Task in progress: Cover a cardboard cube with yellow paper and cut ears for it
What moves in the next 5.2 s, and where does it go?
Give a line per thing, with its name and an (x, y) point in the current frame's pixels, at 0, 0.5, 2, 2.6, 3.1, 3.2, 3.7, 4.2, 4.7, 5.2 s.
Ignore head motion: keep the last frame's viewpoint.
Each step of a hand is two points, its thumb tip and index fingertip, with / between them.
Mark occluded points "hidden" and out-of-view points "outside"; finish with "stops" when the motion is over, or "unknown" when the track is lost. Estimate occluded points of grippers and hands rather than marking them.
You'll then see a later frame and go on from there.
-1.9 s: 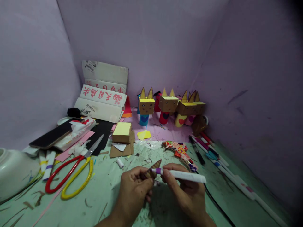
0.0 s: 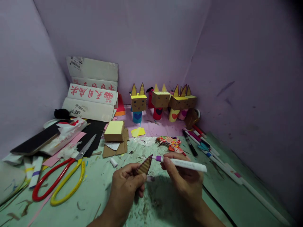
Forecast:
white marker with purple tip: (181, 163) (178, 164) (177, 166) (172, 170) (179, 166) (177, 168) (171, 171) (173, 171) (181, 163) (181, 160)
right hand: (164, 159)/(163, 159) (163, 160)/(163, 158) (164, 162)/(161, 159) (159, 167)/(155, 167) (165, 162)/(161, 161) (161, 164)/(158, 164) (157, 168)/(153, 170) (158, 168)/(154, 170) (167, 159)/(163, 160) (167, 154)/(165, 147)

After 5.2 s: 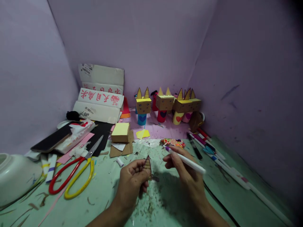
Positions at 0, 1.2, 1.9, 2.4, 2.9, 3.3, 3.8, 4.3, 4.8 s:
white marker with purple tip: (186, 161) (173, 160) (167, 162) (166, 174) (177, 167) (174, 168) (178, 168) (194, 179) (181, 190)
cardboard triangle ear: (147, 166) (157, 162) (154, 166) hidden hidden hidden (152, 164) stops
cardboard triangle ear with white back: (120, 147) (120, 147) (120, 148) (146, 176) (156, 165) (154, 172) (155, 172) (156, 169) (156, 168)
left hand: (152, 168)/(150, 165) (96, 146)/(94, 142) (117, 151)/(121, 145) (138, 173)/(141, 177) (136, 163)/(136, 154) (152, 182)/(149, 185) (158, 177)/(155, 187) (156, 177)/(154, 187) (153, 177)/(153, 188)
right hand: (172, 155)/(169, 148) (161, 165)/(160, 154) (159, 168)/(157, 158) (152, 178)/(154, 160) (160, 165)/(166, 153) (157, 169)/(162, 156) (160, 167)/(166, 155) (177, 170)/(171, 167) (165, 184)/(161, 183)

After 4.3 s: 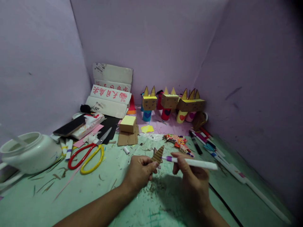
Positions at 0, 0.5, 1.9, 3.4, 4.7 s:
white marker with purple tip: (191, 163) (180, 171) (179, 171) (186, 165) (186, 163)
right hand: (177, 155)/(172, 154) (166, 166)/(162, 165) (165, 165)/(162, 164) (172, 157)/(169, 157) (173, 156)/(170, 155)

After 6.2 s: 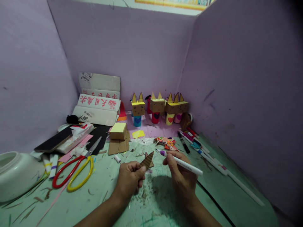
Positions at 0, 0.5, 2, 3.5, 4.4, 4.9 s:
white marker with purple tip: (181, 163) (180, 163) (164, 158) (171, 160) stops
cardboard triangle ear with white back: (148, 161) (145, 159) (148, 160) (145, 172) stops
left hand: (147, 166)/(143, 177) (146, 164)/(141, 174) (147, 164)/(144, 173) (149, 170)/(146, 168) stops
right hand: (168, 155)/(165, 155) (167, 155)/(164, 156) (150, 162)/(152, 153) (160, 158)/(158, 160) stops

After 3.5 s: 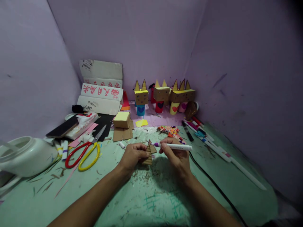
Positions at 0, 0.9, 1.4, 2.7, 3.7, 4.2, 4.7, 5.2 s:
white marker with purple tip: (173, 146) (172, 147) (172, 147) (172, 146) (171, 147) (171, 148) (172, 148) (169, 151)
right hand: (162, 144)/(160, 145) (161, 145)/(160, 147) (160, 145)/(160, 147) (161, 144)/(160, 149) (161, 145)/(160, 151) (161, 146)/(160, 151) (162, 147)/(162, 153) (160, 151)/(160, 158)

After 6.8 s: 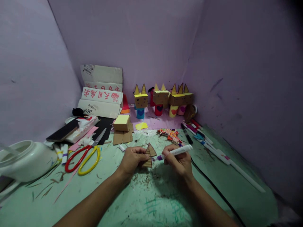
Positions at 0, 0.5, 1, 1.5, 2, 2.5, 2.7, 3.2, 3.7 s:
right hand: (164, 151)/(163, 157) (161, 150)/(159, 151) (161, 152)/(160, 158) (162, 152)/(161, 158) (160, 154)/(160, 160) (165, 150)/(163, 154) (161, 151)/(159, 152) stops

